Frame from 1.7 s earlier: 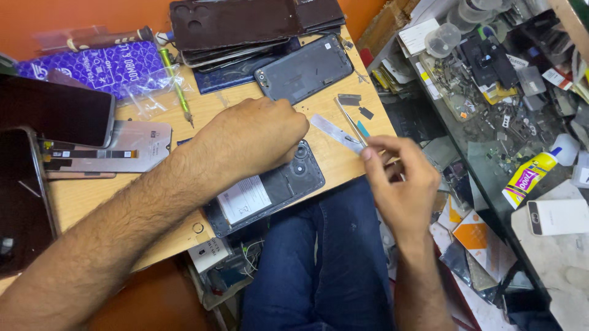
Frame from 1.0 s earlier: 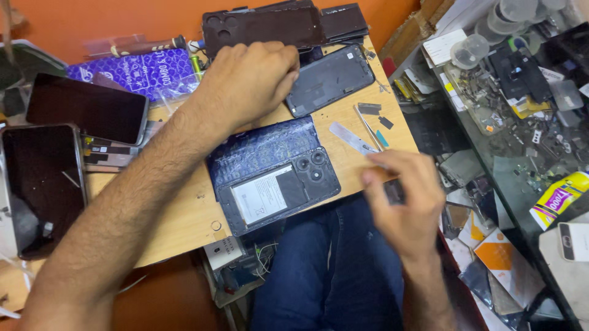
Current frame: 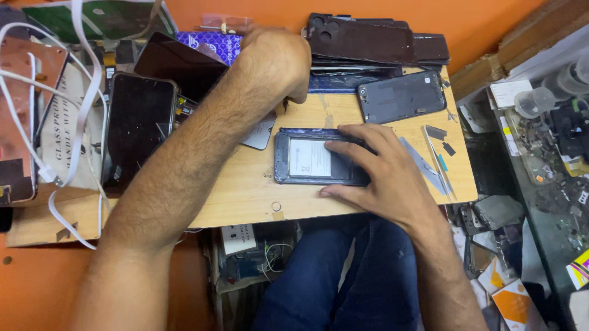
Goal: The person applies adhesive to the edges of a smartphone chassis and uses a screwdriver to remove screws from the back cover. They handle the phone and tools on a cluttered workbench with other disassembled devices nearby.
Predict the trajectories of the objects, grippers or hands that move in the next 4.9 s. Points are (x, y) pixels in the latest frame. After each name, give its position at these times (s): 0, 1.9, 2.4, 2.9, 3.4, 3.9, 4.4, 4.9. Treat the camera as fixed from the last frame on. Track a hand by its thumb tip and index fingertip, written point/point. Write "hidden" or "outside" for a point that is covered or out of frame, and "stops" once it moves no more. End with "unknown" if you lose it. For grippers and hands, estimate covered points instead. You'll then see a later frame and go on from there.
opened smartphone with exposed battery: (329, 160) (328, 158) (345, 159) (344, 153) stops
yellow-green precision screwdriver: (286, 99) (371, 69) (498, 130) (449, 135) (446, 137) (445, 139) (446, 135) (442, 140)
small clear plastic bag: hidden (267, 78) (264, 65) stops
left hand: (286, 95)/(279, 79) (304, 67)/(277, 37) (369, 164)/(363, 121) (350, 182)/(356, 127) (347, 182)/(353, 128) (349, 181)/(350, 129) stops
right hand: (325, 188)/(330, 144) (384, 88)/(380, 85) (433, 131)/(469, 110) (406, 165)/(464, 142) (400, 173)/(444, 148) (409, 164)/(447, 153) (412, 160)/(442, 144) (410, 165)/(445, 146)

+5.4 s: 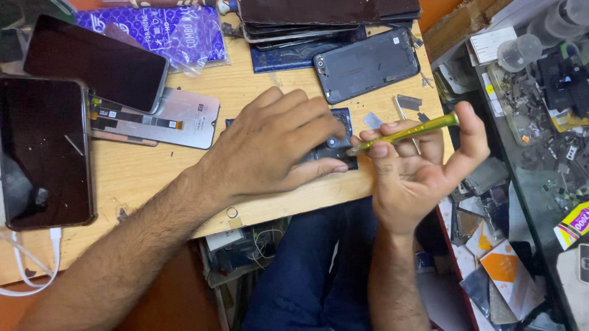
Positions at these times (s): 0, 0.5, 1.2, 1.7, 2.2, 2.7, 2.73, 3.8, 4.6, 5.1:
yellow-green precision screwdriver: (403, 134) (383, 142) (386, 145) (379, 146) (364, 148) (370, 152) (373, 152) (385, 133) (350, 161) (355, 159)
left hand: (339, 175)/(331, 137) (299, 112)/(277, 111) (301, 153)/(292, 144) (307, 154)/(299, 144) (306, 153)/(295, 143) (291, 157)/(285, 142) (292, 157)/(285, 142) (325, 162)/(314, 148) (311, 144)/(300, 132) (347, 93)/(336, 83)
right hand: (382, 139)/(465, 117) (365, 149)/(426, 121) (366, 153)/(420, 129) (352, 158)/(409, 130) (361, 157)/(400, 138) (374, 154)/(395, 130) (373, 152)/(400, 129) (366, 137)/(441, 113) (341, 172)/(377, 147) (361, 165)/(372, 136)

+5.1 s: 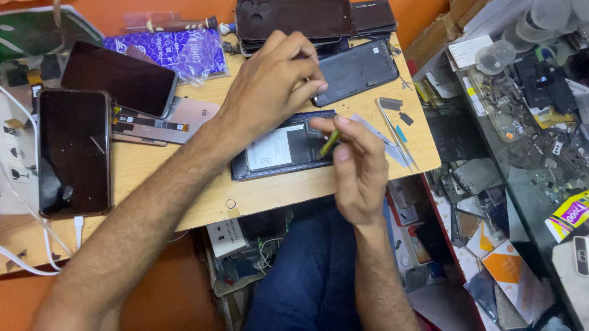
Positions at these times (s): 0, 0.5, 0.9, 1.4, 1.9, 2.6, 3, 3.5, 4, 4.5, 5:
yellow-green precision screwdriver: (329, 143) (337, 142) (330, 140) (362, 125) (341, 116) (330, 116) (312, 108) (321, 106) (365, 97) (320, 109) (299, 106)
left hand: (325, 91)/(315, 83) (324, 88)/(319, 83) (280, 110)/(287, 101) (311, 154)/(310, 144) (292, 104)/(291, 96) (306, 79)/(314, 59) (288, 138)/(284, 113) (290, 136)/(290, 114) (314, 103)/(309, 95) (308, 82)/(310, 68) (290, 88)/(289, 79)
right hand: (336, 148)/(341, 121) (347, 143)/(356, 119) (323, 140)/(348, 118) (344, 129)/(405, 112) (324, 125)/(362, 102) (324, 116)/(352, 91) (314, 110)/(321, 87) (309, 130)/(334, 84) (343, 104)/(400, 75) (315, 122)/(337, 83) (305, 107)/(300, 85)

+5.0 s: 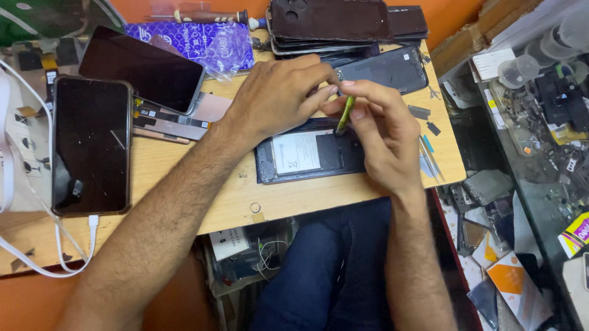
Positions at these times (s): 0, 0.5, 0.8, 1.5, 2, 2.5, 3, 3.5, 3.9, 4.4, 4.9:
yellow-green precision screwdriver: (345, 113) (352, 113) (355, 110) (390, 96) (376, 104) (367, 108) (400, 98) (381, 95) (378, 96) stops
left hand: (329, 92)/(327, 82) (330, 105)/(322, 103) (333, 107)/(325, 102) (336, 118)/(342, 106) (317, 121)/(321, 115) (320, 126)/(321, 116) (337, 132)/(341, 118) (356, 96)/(352, 87) (354, 98)/(351, 88) (350, 97)/(346, 88) (346, 83)/(337, 78)
right hand: (352, 114)/(348, 91) (362, 111)/(360, 85) (361, 113)/(367, 81) (366, 111)/(421, 68) (355, 118)/(398, 74) (367, 116)/(385, 75) (370, 108)/(429, 71) (356, 108)/(404, 67) (352, 107)/(398, 69) stops

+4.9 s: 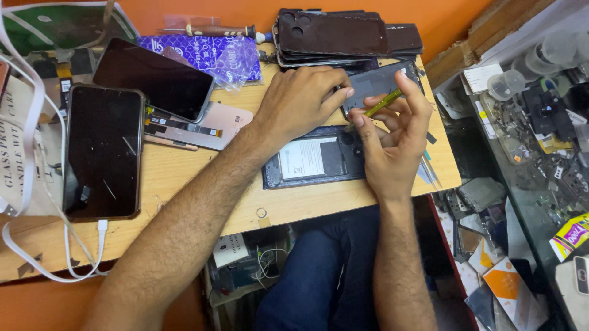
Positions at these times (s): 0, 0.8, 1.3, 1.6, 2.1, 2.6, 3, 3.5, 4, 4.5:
yellow-green precision screwdriver: (380, 105) (355, 104) (368, 99) (405, 87) (426, 90) (405, 94) (403, 96) (408, 98) (449, 93) (436, 98)
left hand: (352, 94)/(342, 89) (342, 90)/(331, 88) (342, 95)/(339, 92) (347, 126)/(351, 115) (366, 119)/(356, 112) (359, 105)/(366, 95) (360, 108)/(361, 97) (356, 111)/(364, 103) (370, 108)/(367, 100) (364, 97)/(358, 92)
right hand: (357, 117)/(401, 84) (362, 105)/(363, 74) (352, 119)/(379, 74) (387, 96)/(443, 58) (404, 94)/(461, 63) (383, 105)/(424, 67) (385, 109)/(417, 69) (390, 107)/(432, 74) (428, 95)/(486, 74) (422, 99)/(477, 67)

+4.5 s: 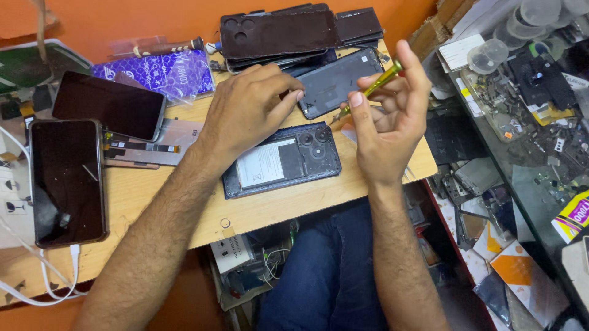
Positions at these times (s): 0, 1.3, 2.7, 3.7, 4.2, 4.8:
yellow-green precision screwdriver: (370, 90) (388, 94) (351, 134) (349, 134) (385, 120) (363, 127)
left hand: (301, 98)/(296, 93) (327, 128)/(321, 118) (313, 118)/(296, 121) (313, 119)/(297, 120) (319, 144)/(319, 132) (307, 147)/(317, 140)
right hand: (356, 92)/(405, 52) (374, 95)/(428, 69) (349, 145)/(361, 112) (357, 139)/(361, 112) (364, 128)/(420, 89) (346, 138)/(377, 104)

